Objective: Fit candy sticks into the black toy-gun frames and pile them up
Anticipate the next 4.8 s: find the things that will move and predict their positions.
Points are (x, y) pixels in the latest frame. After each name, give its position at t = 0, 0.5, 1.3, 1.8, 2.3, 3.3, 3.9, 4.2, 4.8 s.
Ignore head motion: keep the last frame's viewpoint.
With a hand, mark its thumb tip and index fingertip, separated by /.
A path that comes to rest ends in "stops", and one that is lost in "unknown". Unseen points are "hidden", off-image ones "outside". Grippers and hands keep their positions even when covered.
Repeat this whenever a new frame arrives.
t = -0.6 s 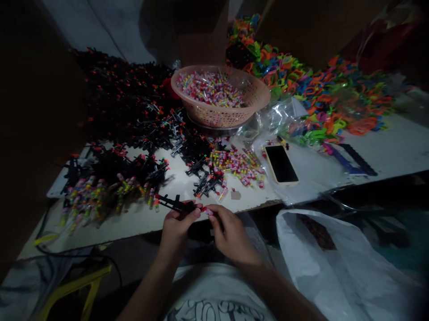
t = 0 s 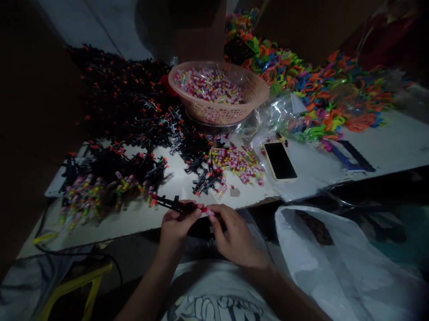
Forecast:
black toy-gun frame: (176, 205) (177, 203) (170, 195) (105, 169) hidden hidden hidden hidden hidden
colorful candy stick: (208, 211) (205, 213) (193, 198) hidden hidden hidden hidden hidden hidden
black toy-gun frame: hidden hidden hidden (201, 184) (198, 185) (195, 197) (185, 192) (185, 193) (184, 198)
colorful candy stick: hidden hidden hidden hidden (240, 181) (213, 199) (214, 203) (213, 204) (209, 205)
left hand: (200, 210)/(193, 204) (201, 210)/(194, 206) (186, 192)/(192, 191) (131, 171)/(118, 159) (195, 195)/(193, 181) (194, 196)/(192, 190) (203, 203)/(198, 195) (204, 204)/(197, 196) (202, 203)/(199, 199)
right hand: (215, 218)/(207, 211) (211, 221)/(202, 210) (207, 205)/(210, 193) (241, 187)/(241, 183) (240, 186)/(241, 182) (213, 201)/(213, 198) (215, 208)/(206, 192) (215, 209)/(209, 196) (210, 212)/(210, 207)

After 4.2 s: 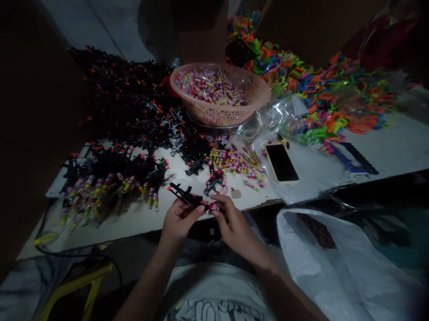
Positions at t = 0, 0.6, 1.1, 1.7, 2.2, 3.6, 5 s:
black toy-gun frame: (186, 195) (185, 200) (173, 181) hidden hidden hidden hidden
colorful candy stick: (214, 207) (210, 207) (194, 203) hidden hidden hidden hidden
black toy-gun frame: (213, 183) (213, 183) (213, 183) (213, 183) (210, 186) (189, 203) hidden
colorful candy stick: hidden hidden hidden (248, 182) (223, 195) (215, 210) hidden
left hand: (205, 207)/(197, 198) (203, 206)/(200, 201) (184, 191)/(180, 189) (201, 187)/(201, 179) (203, 194)/(204, 189) (208, 206)/(207, 202) (202, 157)/(194, 146)
right hand: (216, 212)/(210, 199) (210, 214)/(210, 209) (216, 203)/(219, 193) (247, 185)/(246, 183) (224, 197)/(220, 195) (213, 214)/(214, 213) (224, 193)/(221, 195)

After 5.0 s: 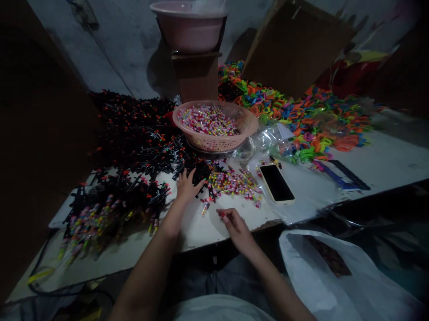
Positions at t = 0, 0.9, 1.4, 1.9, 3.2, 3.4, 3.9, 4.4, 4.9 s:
bunch of black toy-gun frames: (199, 172) (202, 201) stops
black toy-gun frame: hidden hidden hidden (185, 220) (180, 221) (181, 222) (182, 221) (183, 217) (172, 209)
colorful candy stick: (224, 217) (220, 220) hidden hidden (216, 230) (217, 230) (210, 228) (210, 232) (189, 225)
left hand: (203, 181)/(195, 170) (196, 213)/(193, 202) (194, 217)/(192, 210) (185, 212)/(183, 209) (203, 231)/(194, 221) (204, 232)/(196, 223) (202, 227)/(195, 223) (203, 224)/(199, 221) (181, 216)/(178, 212)
right hand: (224, 217)/(222, 218) (223, 219)/(220, 221) (268, 181)/(281, 179) (266, 182)/(279, 179) (215, 233)/(213, 230) (217, 235)/(212, 232) (210, 232)/(204, 227) (205, 234)/(210, 235) (195, 232)/(198, 223)

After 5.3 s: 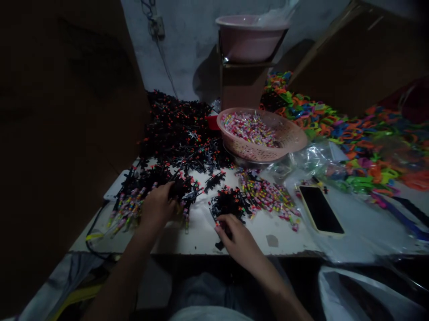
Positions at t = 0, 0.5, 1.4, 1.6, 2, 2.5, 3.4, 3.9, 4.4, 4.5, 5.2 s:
black toy-gun frame: hidden hidden hidden (223, 213) (222, 211) (227, 224) (220, 226) (217, 227) (195, 191) (190, 182) hidden
colorful candy stick: hidden hidden (274, 211) (267, 220) (256, 223) (253, 226) (245, 236) (241, 238) hidden hidden hidden
left hand: (175, 195)/(173, 183) (184, 184)/(174, 170) (208, 201)/(205, 187) (230, 217)/(226, 205) (226, 216)/(221, 207) (245, 238)/(243, 230) (241, 237)/(236, 231) (239, 233)/(237, 228) unknown
right hand: (219, 227)/(217, 222) (248, 213)/(246, 207) (274, 212)/(271, 208) (264, 221)/(268, 225) (255, 224)/(249, 216) (254, 230)/(245, 217) (248, 240)/(248, 242) (242, 242)/(244, 239) (236, 233)/(241, 221) (243, 231)/(243, 226) (244, 236)/(240, 238)

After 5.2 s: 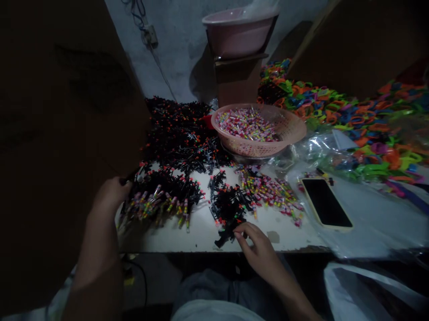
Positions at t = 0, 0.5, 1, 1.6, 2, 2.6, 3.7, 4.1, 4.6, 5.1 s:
black toy-gun frame: hidden hidden (216, 180) (213, 173) (220, 207) (218, 216) hidden hidden hidden hidden
colorful candy stick: hidden hidden hidden (272, 197) (250, 228) (244, 232) hidden hidden hidden hidden
black toy-gun frame: hidden hidden hidden hidden hidden hidden hidden (221, 213) (219, 221) (218, 221)
colorful candy stick: hidden hidden hidden hidden hidden hidden (262, 211) (259, 225) (268, 227) (257, 230)
left hand: (132, 184)/(129, 185) (137, 180)/(134, 180) (217, 185)/(213, 179) (221, 177)/(218, 176) (236, 221)/(230, 211) (237, 229)/(230, 218) (196, 207)/(203, 198) (211, 215)/(223, 208) (208, 225)/(218, 217) (227, 233)/(224, 222)
right hand: (238, 233)/(235, 235) (237, 236)/(233, 239) (252, 229)/(248, 228) (268, 200)/(268, 197) (249, 231)/(247, 226) (244, 238)/(244, 234) (261, 217)/(259, 215) (260, 226)/(256, 224) (268, 228)/(266, 228) (260, 234)/(256, 228)

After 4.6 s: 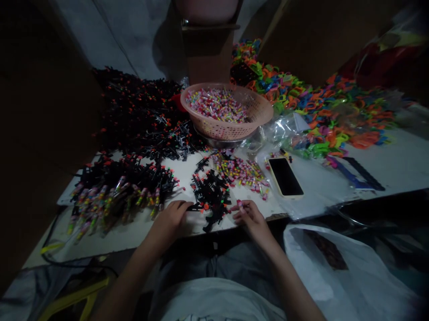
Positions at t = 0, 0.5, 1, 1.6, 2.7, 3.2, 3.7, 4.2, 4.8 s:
black toy-gun frame: (194, 208) (192, 208) (192, 213) (190, 215) (107, 178) hidden hidden hidden hidden
colorful candy stick: (240, 206) (230, 211) (216, 223) (214, 225) hidden hidden hidden hidden hidden
black toy-gun frame: hidden hidden hidden hidden (196, 208) (195, 213) (200, 217) (188, 213) (189, 214)
colorful candy stick: hidden hidden hidden hidden (255, 191) (246, 192) (225, 204) (218, 214) (216, 222)
left hand: (183, 213)/(193, 204) (201, 218)/(199, 208) (208, 223)/(202, 213) (211, 224)/(207, 217) (131, 182)/(125, 165) (192, 218)/(193, 206) (197, 220)/(196, 214) (208, 218)/(206, 212) (211, 223)/(206, 217)
right hand: (240, 207)/(238, 207) (233, 214)/(229, 208) (219, 226)/(214, 224) (217, 228)/(208, 223) (253, 194)/(255, 188) (249, 195)/(246, 192) (229, 205)/(225, 199) (221, 216)/(214, 209) (220, 225)/(215, 226)

